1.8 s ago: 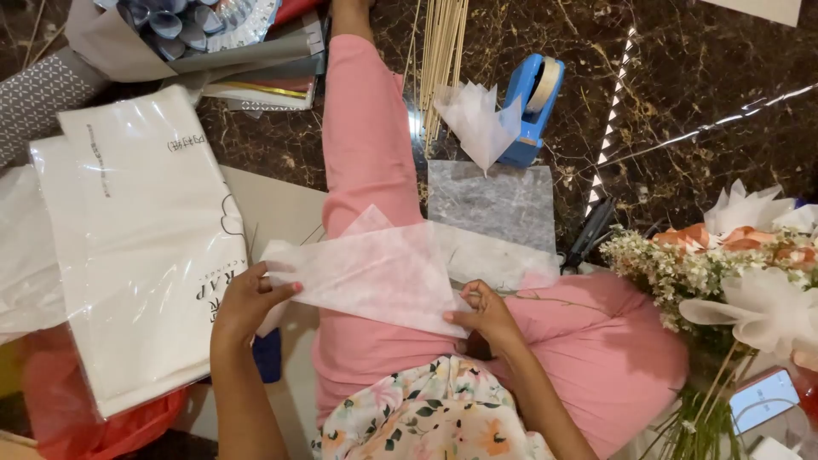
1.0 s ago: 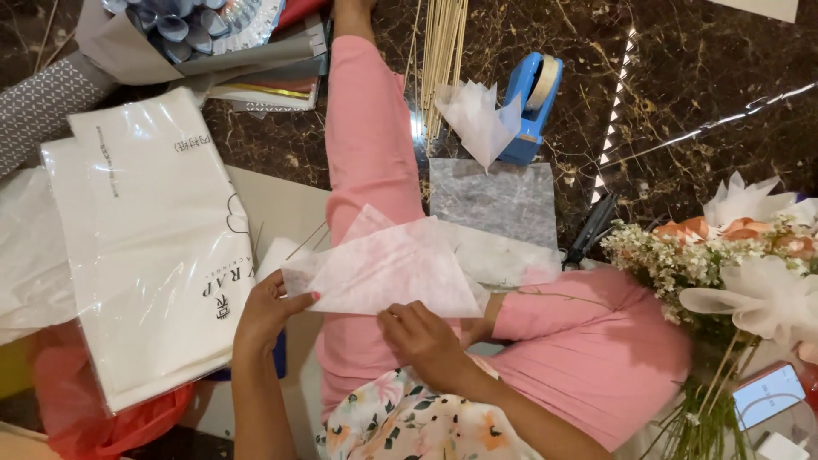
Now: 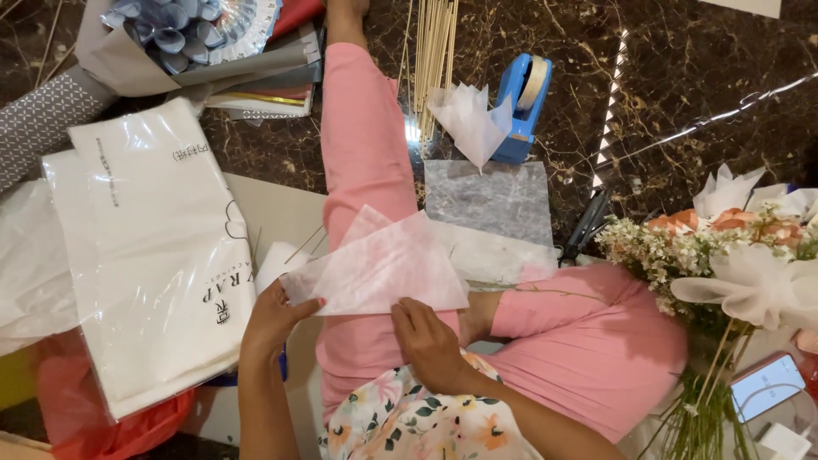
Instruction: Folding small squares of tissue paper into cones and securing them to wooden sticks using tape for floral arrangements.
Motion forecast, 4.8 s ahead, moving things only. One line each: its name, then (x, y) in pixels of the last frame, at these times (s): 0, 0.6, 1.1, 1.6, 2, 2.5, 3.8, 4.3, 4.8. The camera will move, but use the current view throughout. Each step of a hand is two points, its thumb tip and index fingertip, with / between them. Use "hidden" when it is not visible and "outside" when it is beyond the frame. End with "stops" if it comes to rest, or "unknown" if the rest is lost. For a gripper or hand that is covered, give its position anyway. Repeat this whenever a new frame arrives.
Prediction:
left hand: (317, 305)/(308, 286) (368, 291)/(315, 228) (478, 281)/(501, 225) (485, 271)/(487, 210) (544, 297)/(547, 285) (525, 311)/(519, 307) (495, 324)/(496, 313) (442, 260)/(445, 266) (537, 273)/(553, 259)
right hand: (404, 331)/(394, 302) (487, 308)/(469, 280) (569, 245)/(563, 239) (588, 257)/(587, 247) (552, 259)/(548, 258) (549, 287)/(541, 284) (526, 283)/(520, 281) (604, 247)/(601, 243) (533, 275)/(533, 274)

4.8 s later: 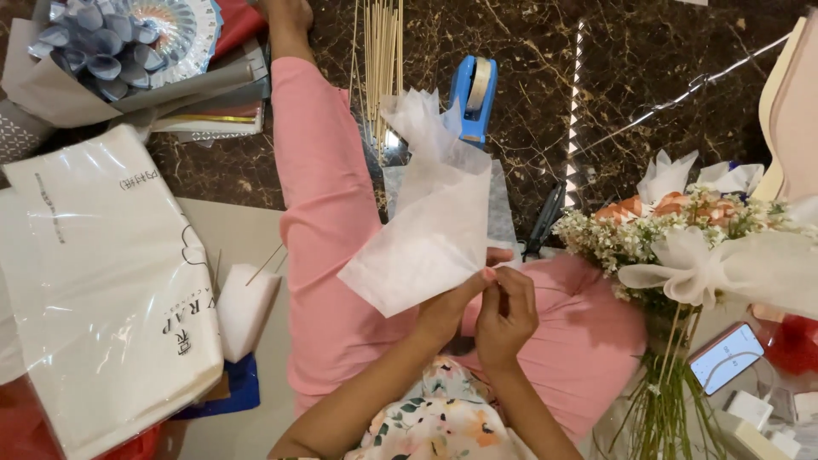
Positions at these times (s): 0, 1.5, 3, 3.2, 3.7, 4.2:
left hand: (488, 275)/(504, 259) (459, 245)/(429, 227) (474, 349)/(500, 290) (475, 330)/(478, 314) (460, 316)/(460, 336) (458, 318)/(449, 342)
right hand: (488, 275)/(488, 274) (459, 283)/(465, 276) (472, 335)/(467, 321) (487, 319)/(477, 315) (483, 307)/(472, 300) (463, 309)/(461, 312)

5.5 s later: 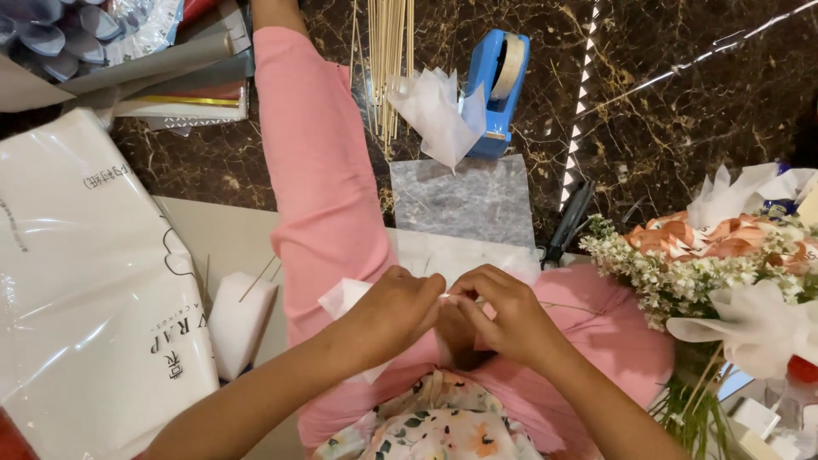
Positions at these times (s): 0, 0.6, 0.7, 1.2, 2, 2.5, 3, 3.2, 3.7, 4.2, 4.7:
thin wooden stick: hidden hidden hidden hidden (377, 61) (450, 274) (449, 292) (462, 274) (567, 338) (564, 330) (516, 286)
left hand: (435, 299)/(438, 298) (390, 252)/(391, 252) (389, 253)/(393, 246) (383, 258)/(387, 250) (381, 251)/(386, 253) (362, 232)/(365, 229) (441, 284)/(454, 273) (428, 294)/(436, 293) (425, 353)/(435, 353) (414, 333)/(423, 332) (441, 231)/(447, 230)
right hand: (458, 298)/(459, 300) (407, 199)/(404, 192) (387, 171)/(386, 161) (376, 112)/(372, 104) (374, 103)/(382, 123) (483, 302)/(476, 291) (465, 311)/(453, 280) (482, 303)/(469, 282) (558, 352)/(554, 341) (541, 342)/(536, 335) (465, 203)/(467, 190)

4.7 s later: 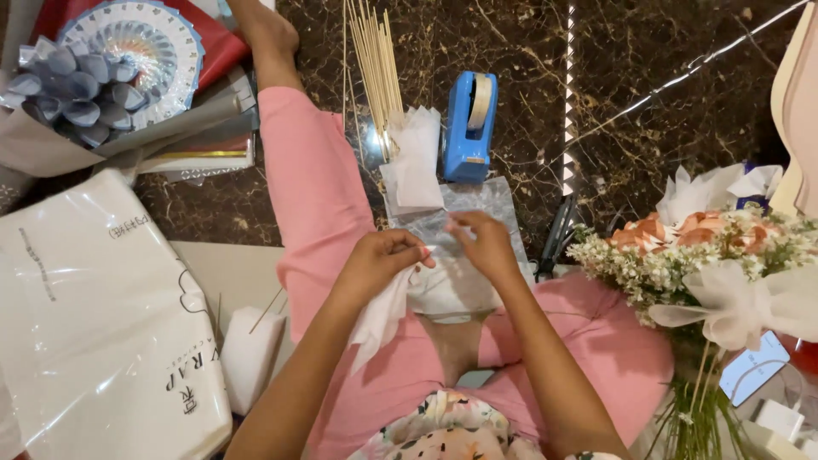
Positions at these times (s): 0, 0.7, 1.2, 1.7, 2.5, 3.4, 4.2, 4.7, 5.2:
thin wooden stick: (501, 302) (455, 262) stops
left hand: (423, 255)/(429, 253) (463, 192)/(467, 193) (469, 194)/(473, 193) (471, 196)/(474, 190) (466, 192)/(470, 189) (466, 194)/(470, 191) (468, 194)/(468, 190) (464, 194)/(467, 191) (460, 195)/(465, 192)
right hand: (447, 228)/(448, 215) (487, 167)/(486, 167) (478, 192)/(499, 184) (483, 193)/(498, 176) (480, 196)/(497, 182) (476, 194)/(480, 186) (478, 188)/(497, 181) (476, 185)/(478, 185) (467, 175)/(471, 178)

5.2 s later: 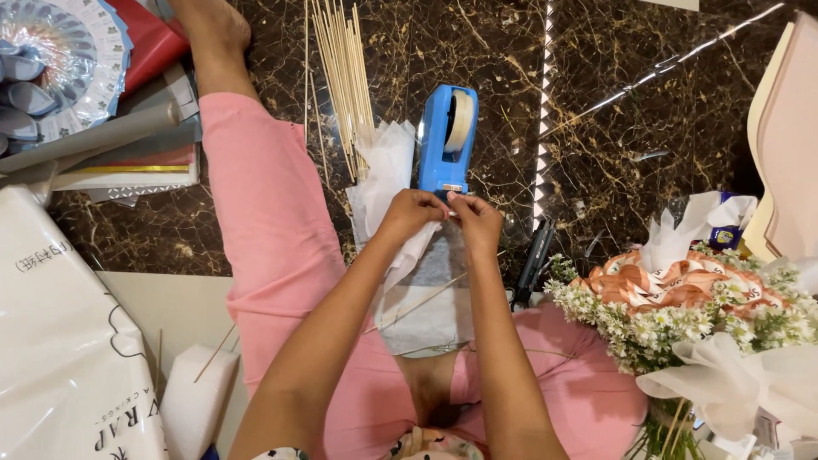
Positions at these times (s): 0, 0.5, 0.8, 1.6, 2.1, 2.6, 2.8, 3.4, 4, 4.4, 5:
left hand: (441, 216)/(446, 211) (453, 227)/(457, 223) (459, 232)/(468, 233) (469, 349)/(473, 333) (496, 411)/(502, 400) (505, 432)/(513, 414) (505, 441)/(500, 431) (501, 442)/(503, 448) outside/(481, 437) outside (485, 449)/outside
right hand: (449, 196)/(454, 198) (479, 215)/(472, 211) (487, 225)/(484, 213) (488, 363)/(503, 325) (533, 421)/(526, 418) (536, 426)/(530, 423) (533, 425)/(528, 413) (510, 389)/(541, 356) (504, 445)/(523, 409) (500, 430)/(520, 375) (506, 413)/(546, 382)

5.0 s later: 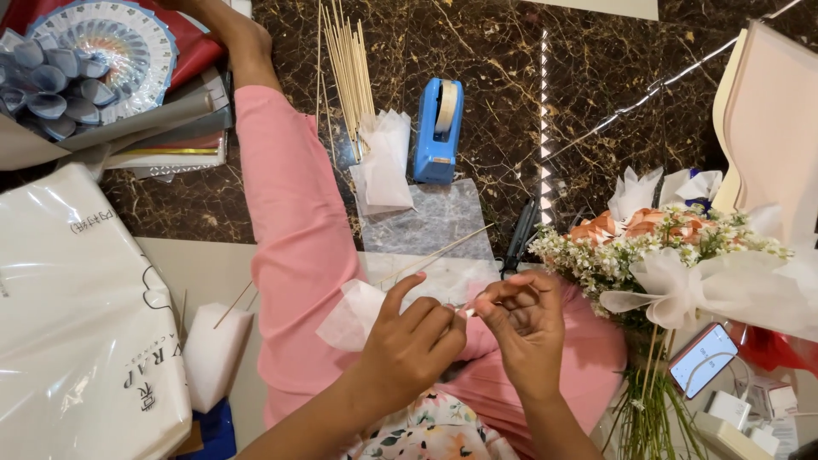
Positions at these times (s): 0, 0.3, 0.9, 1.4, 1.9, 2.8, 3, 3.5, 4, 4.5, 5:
thin wooden stick: (437, 256) (437, 256) (437, 256) (437, 256) (437, 256) (437, 256) (437, 256) (437, 256) (439, 254) (428, 245) (459, 179)
left hand: (457, 320)/(460, 323) (448, 322)/(458, 308) (449, 356)/(447, 334) (449, 312)/(452, 303) (451, 333)/(449, 309) (440, 317)/(446, 306) (466, 345)/(460, 347) (419, 286)/(421, 276) (403, 241)/(393, 238) (363, 216)/(363, 215) (382, 225)/(375, 223)
right hand: (480, 310)/(512, 280) (474, 303)/(512, 264) (467, 338)/(499, 284) (475, 312)/(513, 264) (465, 321)/(499, 261) (457, 313)/(486, 266) (477, 284)/(500, 249) (422, 289)/(433, 280) (437, 270)/(437, 260) (433, 267)/(432, 262) (482, 206)/(480, 196)

